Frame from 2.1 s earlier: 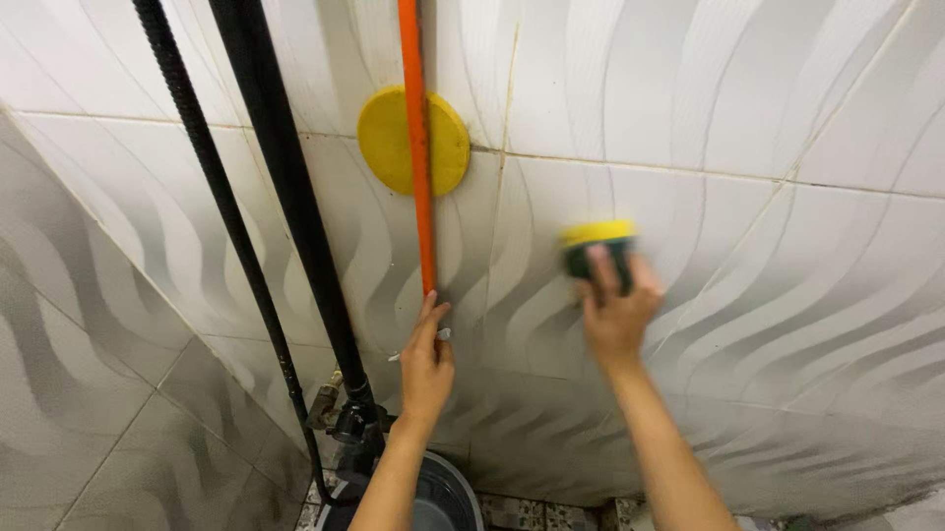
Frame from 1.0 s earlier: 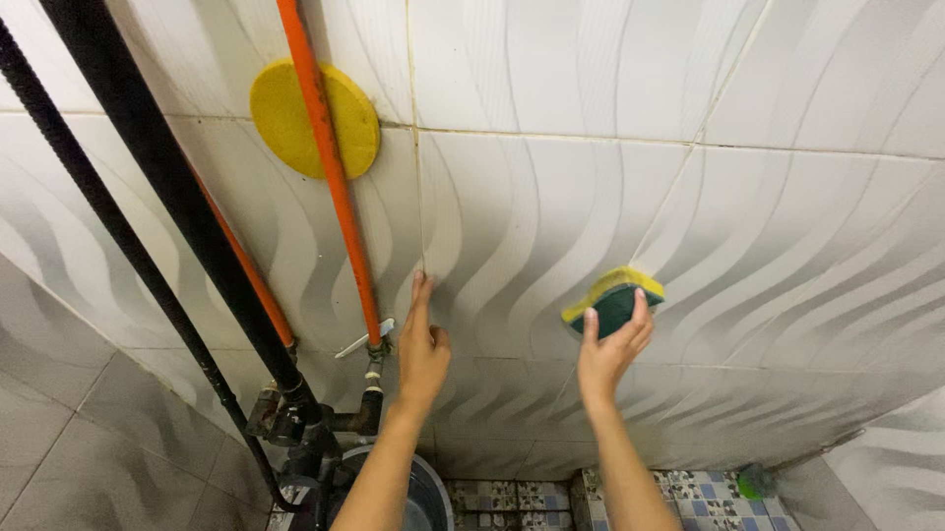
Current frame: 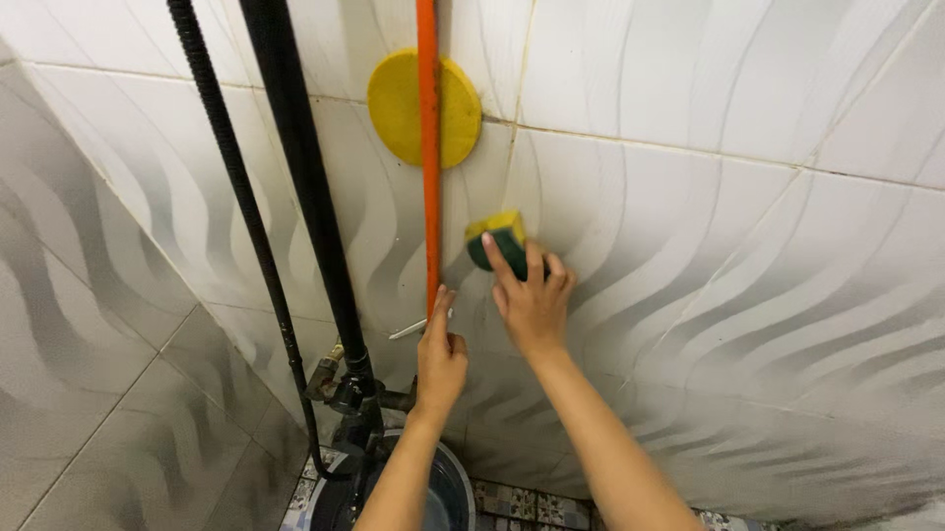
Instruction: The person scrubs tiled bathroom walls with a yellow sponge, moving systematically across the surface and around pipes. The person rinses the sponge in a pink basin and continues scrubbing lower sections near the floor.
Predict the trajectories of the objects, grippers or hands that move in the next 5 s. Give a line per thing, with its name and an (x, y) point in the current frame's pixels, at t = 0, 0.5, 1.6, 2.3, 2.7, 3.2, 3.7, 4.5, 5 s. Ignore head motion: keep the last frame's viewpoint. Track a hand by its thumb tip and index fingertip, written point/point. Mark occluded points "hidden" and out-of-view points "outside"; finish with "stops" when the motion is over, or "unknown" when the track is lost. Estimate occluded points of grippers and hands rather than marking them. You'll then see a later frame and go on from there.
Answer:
yellow and green sponge: (498, 243) (491, 304) (478, 215) (482, 274) (480, 250) (482, 243) (477, 255) (479, 255) (485, 239)
left hand: (453, 339)/(449, 293) (441, 333)/(438, 286) (439, 334)/(439, 288) (430, 327)/(429, 284) (432, 326)/(431, 282) (433, 320)/(430, 275) (435, 319)/(433, 273) stops
right hand: (501, 278)/(485, 243) (499, 322)/(468, 300) (486, 236)/(453, 212) (482, 290)/(452, 271) (463, 274)/(446, 248) (477, 262)/(450, 241) (464, 285)/(446, 260) (464, 278)/(444, 253) (489, 261)/(460, 240)

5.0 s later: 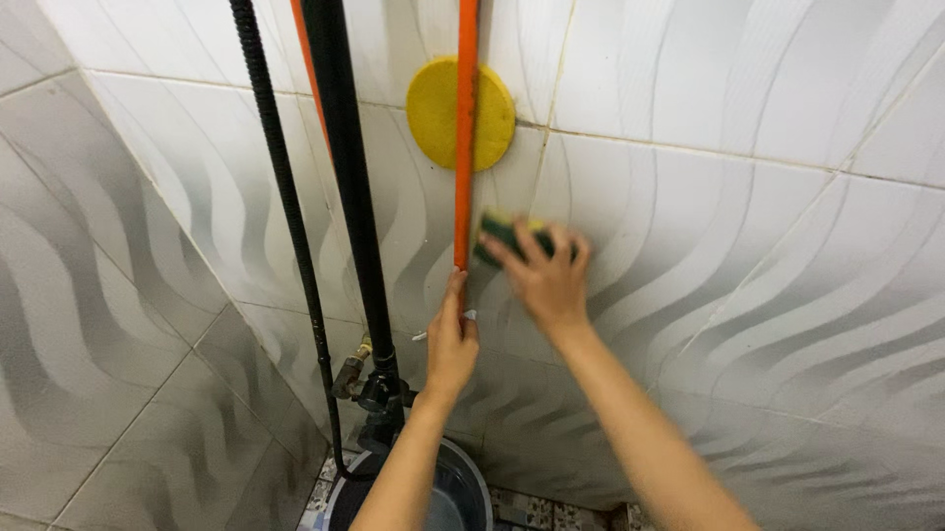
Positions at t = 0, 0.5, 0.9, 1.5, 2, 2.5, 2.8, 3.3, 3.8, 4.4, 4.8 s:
yellow and green sponge: (511, 239) (543, 309) (666, 328) (552, 334) (630, 347) (529, 331) (648, 362) (530, 333) (603, 345) (592, 336) (719, 390)
left hand: (466, 319)/(461, 268) (485, 337)/(487, 290) (502, 354)/(502, 308) (497, 368)/(498, 326) (508, 369)/(513, 328) (497, 373)/(498, 331) (512, 375)/(509, 334) (485, 381)/(481, 339) (487, 379)/(483, 341) (538, 381)/(538, 342) (567, 377)/(571, 345)
right hand: (515, 260)/(487, 240) (561, 331)/(529, 308) (631, 335)/(686, 317) (551, 359)/(553, 329) (606, 354)/(647, 338) (523, 352)/(531, 327) (628, 373)/(661, 355) (510, 348)/(528, 326) (585, 359)/(617, 339) (576, 353)/(596, 330) (696, 390)/(750, 385)

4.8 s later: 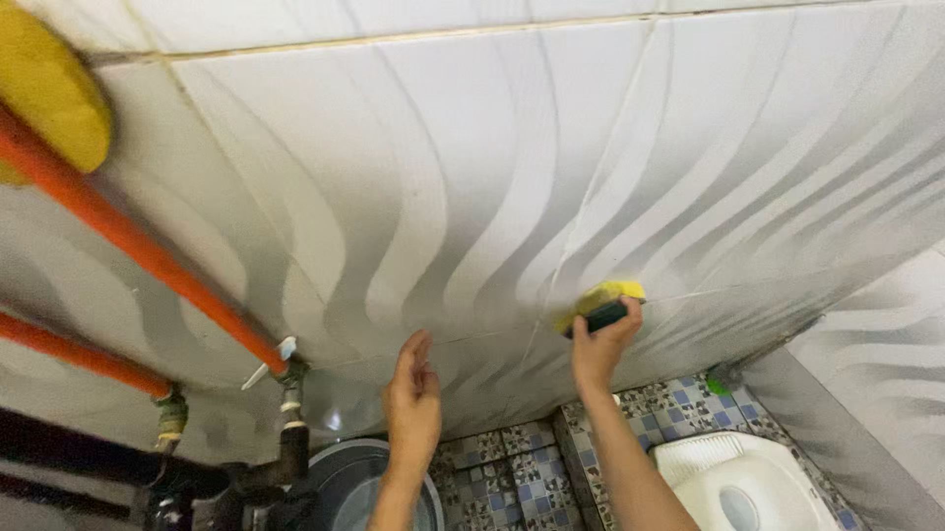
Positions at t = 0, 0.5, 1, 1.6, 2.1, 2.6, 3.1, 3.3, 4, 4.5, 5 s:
yellow and green sponge: (601, 310) (610, 296) (639, 286) (681, 292) (688, 279) (704, 230) (515, 267) (547, 245) (620, 297) (516, 309) (580, 287)
left hand: (430, 375)/(422, 333) (508, 365)/(511, 321) (578, 361)/(581, 319) (592, 370)/(589, 329) (623, 353)/(620, 313) (533, 356)/(529, 316) (409, 432)/(402, 395) (401, 447)/(396, 407) (466, 392)/(455, 355) (486, 359)/(479, 309) (468, 336)/(466, 311)
right hand: (578, 317)/(628, 293) (591, 307)/(638, 291) (633, 288)/(678, 282) (678, 287)/(712, 284) (680, 280)/(722, 267) (674, 242)/(739, 208) (501, 298)/(507, 259) (521, 276)/(545, 236) (597, 319)/(625, 286) (525, 332)/(518, 309) (552, 300)/(590, 281)

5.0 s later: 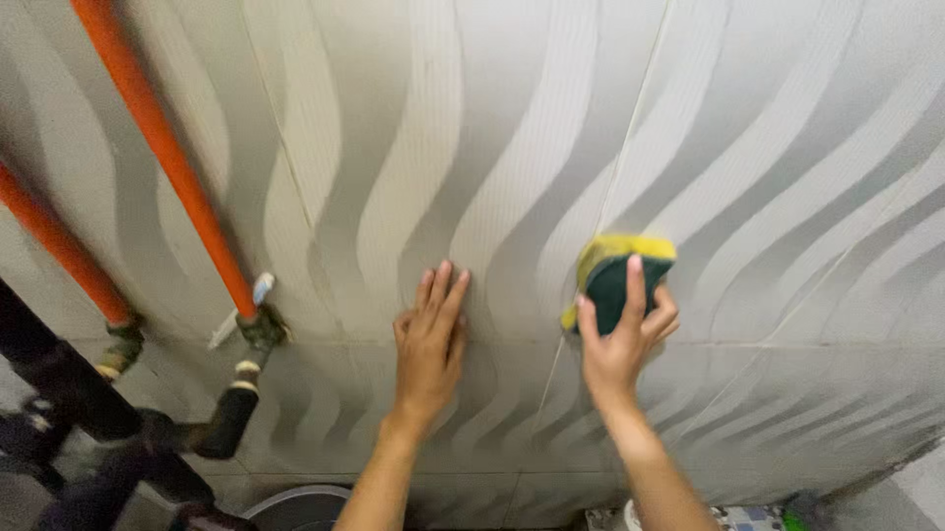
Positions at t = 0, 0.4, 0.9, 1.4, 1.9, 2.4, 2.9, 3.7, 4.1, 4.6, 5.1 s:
yellow and green sponge: (620, 282) (557, 288) (611, 311) (469, 312) (564, 332) (407, 328) (406, 383) (406, 391) (447, 332) (478, 373) (488, 387)
left hand: (462, 321)/(462, 277) (443, 311)/(435, 283) (427, 328)/(420, 291) (407, 334)/(416, 299) (364, 357)/(374, 300) (363, 367)/(352, 318) (360, 390)/(354, 336) (352, 391)/(352, 332) (353, 394)/(357, 334) (405, 370)/(390, 333) (421, 373)/(389, 339)
right hand: (581, 301)/(634, 267) (535, 315)/(556, 282) (578, 323)/(617, 299) (447, 334)/(461, 313) (537, 339)/(573, 327) (416, 354)/(397, 335) (428, 400)/(392, 395) (426, 406)/(389, 404) (465, 354)/(439, 346) (505, 388)/(466, 380) (507, 410)/(479, 396)

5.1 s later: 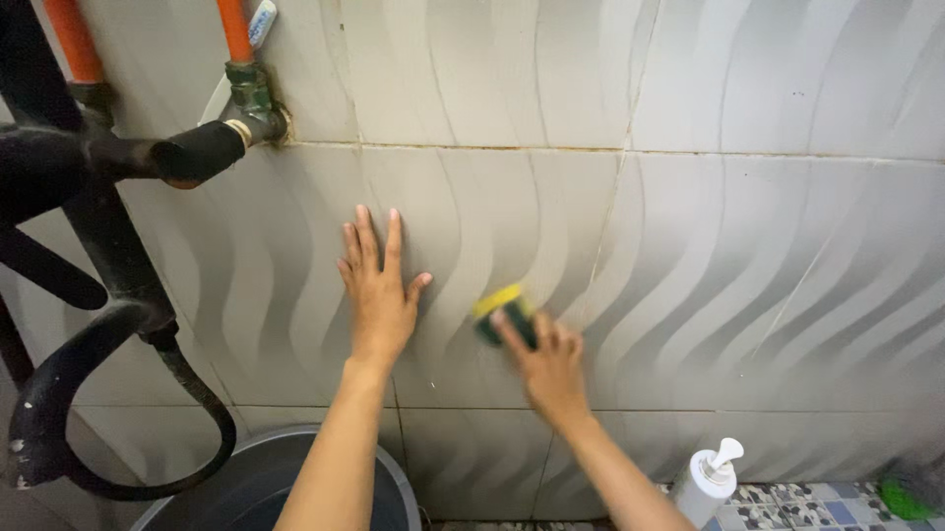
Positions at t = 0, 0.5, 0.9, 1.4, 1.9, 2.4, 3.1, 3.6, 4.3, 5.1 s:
yellow and green sponge: (506, 317) (537, 246) (490, 342) (585, 264) (594, 246) (480, 224) (528, 287) (464, 242) (503, 294) (494, 345)
left hand: (429, 277)/(393, 214) (427, 279)/(393, 216) (424, 279)/(391, 217) (421, 281)/(389, 221) (417, 281)/(389, 218) (411, 275)/(384, 212) (398, 332)/(391, 254) (375, 342)/(377, 252) (403, 398)/(395, 317) (391, 405)/(391, 324)
right hand: (530, 353)/(497, 322) (546, 286)/(528, 254) (508, 367)/(475, 349) (561, 292)/(586, 252) (571, 274)/(602, 227) (468, 263)/(477, 212) (498, 311)/(532, 276) (475, 272)/(459, 230) (506, 326)/(499, 288) (492, 370)/(494, 335)

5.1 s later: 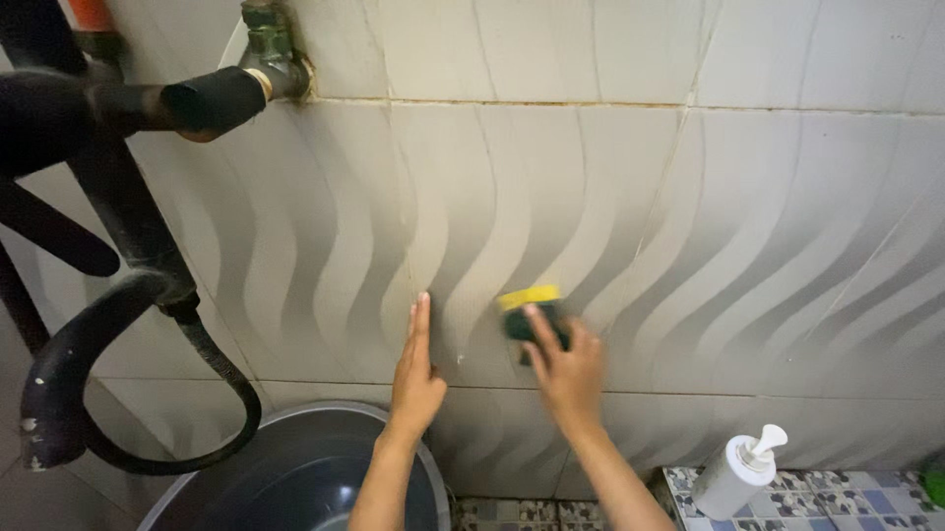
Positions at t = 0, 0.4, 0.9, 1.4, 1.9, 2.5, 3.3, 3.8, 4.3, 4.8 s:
yellow and green sponge: (533, 319) (467, 344) (605, 348) (507, 357) (690, 360) (776, 333) (878, 211) (670, 189) (792, 242) (792, 241)
left hand: (424, 380)/(423, 294) (430, 381)/(436, 297) (430, 382)/(437, 293) (436, 377)/(441, 293) (539, 377)/(544, 317) (609, 319)/(621, 268) (615, 212)/(632, 153) (609, 210)/(630, 151) (615, 203)/(635, 144) (629, 210)/(647, 151)
right hand: (529, 345)/(534, 309) (473, 378)/(462, 336) (590, 371)/(611, 334) (510, 388)/(501, 351) (663, 376)/(709, 338) (746, 346)/(818, 306) (836, 228)/(940, 171) (657, 238)/(680, 181) (727, 260)/(815, 218) (788, 260)/(819, 228)

